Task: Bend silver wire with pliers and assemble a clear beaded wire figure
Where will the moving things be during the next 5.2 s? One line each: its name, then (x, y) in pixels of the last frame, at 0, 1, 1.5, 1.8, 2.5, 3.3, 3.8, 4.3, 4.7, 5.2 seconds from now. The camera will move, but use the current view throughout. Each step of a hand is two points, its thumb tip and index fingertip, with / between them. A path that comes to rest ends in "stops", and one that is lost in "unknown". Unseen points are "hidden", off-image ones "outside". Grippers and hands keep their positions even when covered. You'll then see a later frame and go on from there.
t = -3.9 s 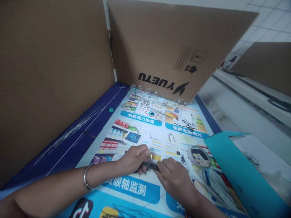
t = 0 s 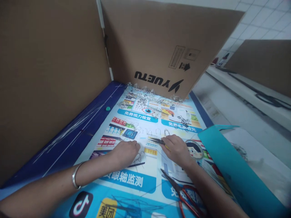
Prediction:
yellow-handled pliers: (161, 142) (159, 144) (159, 144) (158, 145) (159, 145) (159, 145) (159, 144) (158, 144) (159, 144) (155, 150)
short silver wire piece: hidden hidden hidden hidden hidden hidden hidden (145, 158) (147, 145) (143, 143)
left hand: (133, 151)/(135, 151) (132, 153)/(134, 154) (136, 155)/(136, 155) (138, 156)/(135, 156) (136, 158)/(138, 160) (135, 156)/(138, 161) (138, 160)/(139, 167) (139, 163)/(140, 167) (145, 152)/(147, 154) (138, 141)/(140, 144)
right hand: (162, 144)/(162, 141) (159, 147)/(159, 143) (160, 147)/(159, 143) (159, 147)/(159, 143) (159, 147)/(159, 143) (160, 147)/(159, 143) (159, 147)/(159, 143) (160, 147)/(159, 143) (160, 147)/(159, 143) (154, 153)/(154, 153)

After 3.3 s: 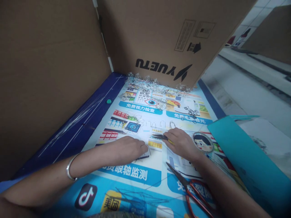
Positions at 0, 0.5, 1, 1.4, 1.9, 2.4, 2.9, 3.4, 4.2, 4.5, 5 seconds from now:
yellow-handled pliers: (164, 137) (164, 137) (163, 137) (164, 137) (160, 143) (161, 143) (161, 143) (159, 144) (160, 143) (159, 145) (160, 142)
short silver wire piece: hidden hidden (149, 152) (151, 138) (146, 136) (147, 135) (148, 135) (147, 136) (150, 135) (147, 136) (144, 137)
left hand: (138, 150)/(141, 154) (141, 154)/(143, 161) (142, 157)/(143, 161) (149, 146)/(151, 148) (141, 134)/(144, 138) (143, 135)/(146, 138) (147, 135)/(147, 137) (149, 133)/(145, 137) (149, 134)/(152, 135) (146, 131)/(147, 135) (146, 129)/(144, 136)
right hand: (165, 140)/(164, 136) (165, 140)/(164, 136) (165, 140)/(164, 136) (165, 140)/(164, 136) (159, 146)/(159, 146) (160, 145)/(160, 144) (159, 146)/(162, 151) (157, 146)/(161, 152) (158, 145)/(163, 152) (158, 148)/(158, 149) (162, 145)/(161, 138)

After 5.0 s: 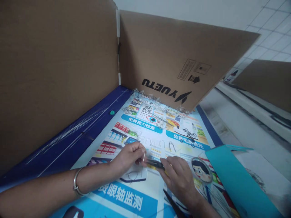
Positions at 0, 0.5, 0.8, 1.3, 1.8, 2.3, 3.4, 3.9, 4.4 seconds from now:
right hand: (161, 168)/(161, 160) (162, 170)/(158, 162) (163, 170)/(158, 163) (163, 170)/(158, 162) (163, 170)/(158, 163) (163, 170)/(158, 163) (157, 173)/(155, 171) (157, 172)/(155, 177) (158, 170)/(156, 168)

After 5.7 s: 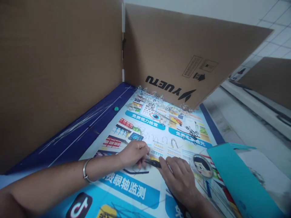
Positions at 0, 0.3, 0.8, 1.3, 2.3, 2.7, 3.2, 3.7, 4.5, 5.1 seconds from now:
yellow-handled pliers: (156, 163) (155, 164) (155, 164) (155, 163) (156, 163) (162, 158) (160, 160) (161, 159) (166, 151) (168, 150)
short silver wire piece: (149, 154) (149, 154) (149, 154) (149, 154) (149, 154) (151, 151) (150, 151) (150, 151) (154, 144) (155, 144)
left hand: (152, 149)/(148, 155) (152, 149)/(148, 156) (152, 149)/(148, 157) (151, 148)/(147, 156) (149, 149)/(147, 156) (150, 148)/(149, 155) (151, 148)/(151, 154) (151, 147)/(150, 154) (144, 156)/(144, 160) (143, 157)/(142, 159)
right hand: (164, 167)/(159, 160) (164, 168)/(158, 159) (164, 168)/(157, 160) (160, 167)/(158, 159) (157, 167)/(156, 163) (162, 162)/(161, 159) (160, 162)/(158, 161) (160, 162)/(159, 163) (168, 154)/(170, 154) (170, 153)/(172, 153)

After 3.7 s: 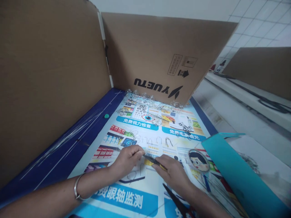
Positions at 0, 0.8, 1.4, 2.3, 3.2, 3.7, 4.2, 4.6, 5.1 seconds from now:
yellow-handled pliers: (156, 162) (161, 151) (163, 150) (170, 163) (172, 165) (181, 168) (179, 172) (187, 177) (158, 174)
short silver wire piece: (144, 154) (149, 147) (149, 147) hidden hidden hidden hidden hidden hidden
left hand: (143, 151)/(143, 159) (138, 161)/(138, 165) (137, 163)/(136, 165) (134, 164)/(131, 169) (140, 164)/(141, 165) (141, 165)/(141, 165) (136, 165)/(140, 166) (136, 164)/(140, 165) (138, 165)/(137, 164)
right hand: (154, 164)/(155, 165) (163, 154)/(165, 154) (165, 153)/(167, 153) (176, 168)/(178, 169) (179, 168)/(179, 170) (189, 171)/(189, 174) (194, 177)/(187, 178) (198, 182)/(195, 185) (160, 177)/(163, 176)

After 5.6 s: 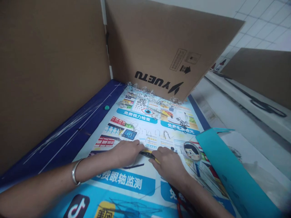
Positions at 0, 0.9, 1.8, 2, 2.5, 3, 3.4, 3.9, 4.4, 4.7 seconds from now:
yellow-handled pliers: (151, 156) (157, 150) (154, 153) (154, 153) (151, 154) (155, 149) (153, 150) stops
short silver wire piece: hidden (144, 148) (145, 145) (146, 144) (140, 145) (141, 141) (142, 143) stops
left hand: (138, 152)/(141, 151) (137, 148)/(137, 151) (145, 142)/(147, 144) (146, 141)/(148, 145) (143, 136)/(144, 142) (140, 132)/(139, 139) (143, 136)/(140, 143) (144, 137)/(142, 144) (145, 138)/(141, 147) (146, 138)/(141, 147)
right hand: (152, 158)/(154, 158) (158, 153)/(158, 149) (153, 156)/(153, 157) (151, 156)/(150, 157) (151, 157)/(149, 154) (156, 152)/(156, 146) (157, 153)/(155, 146) (159, 152)/(156, 145) stops

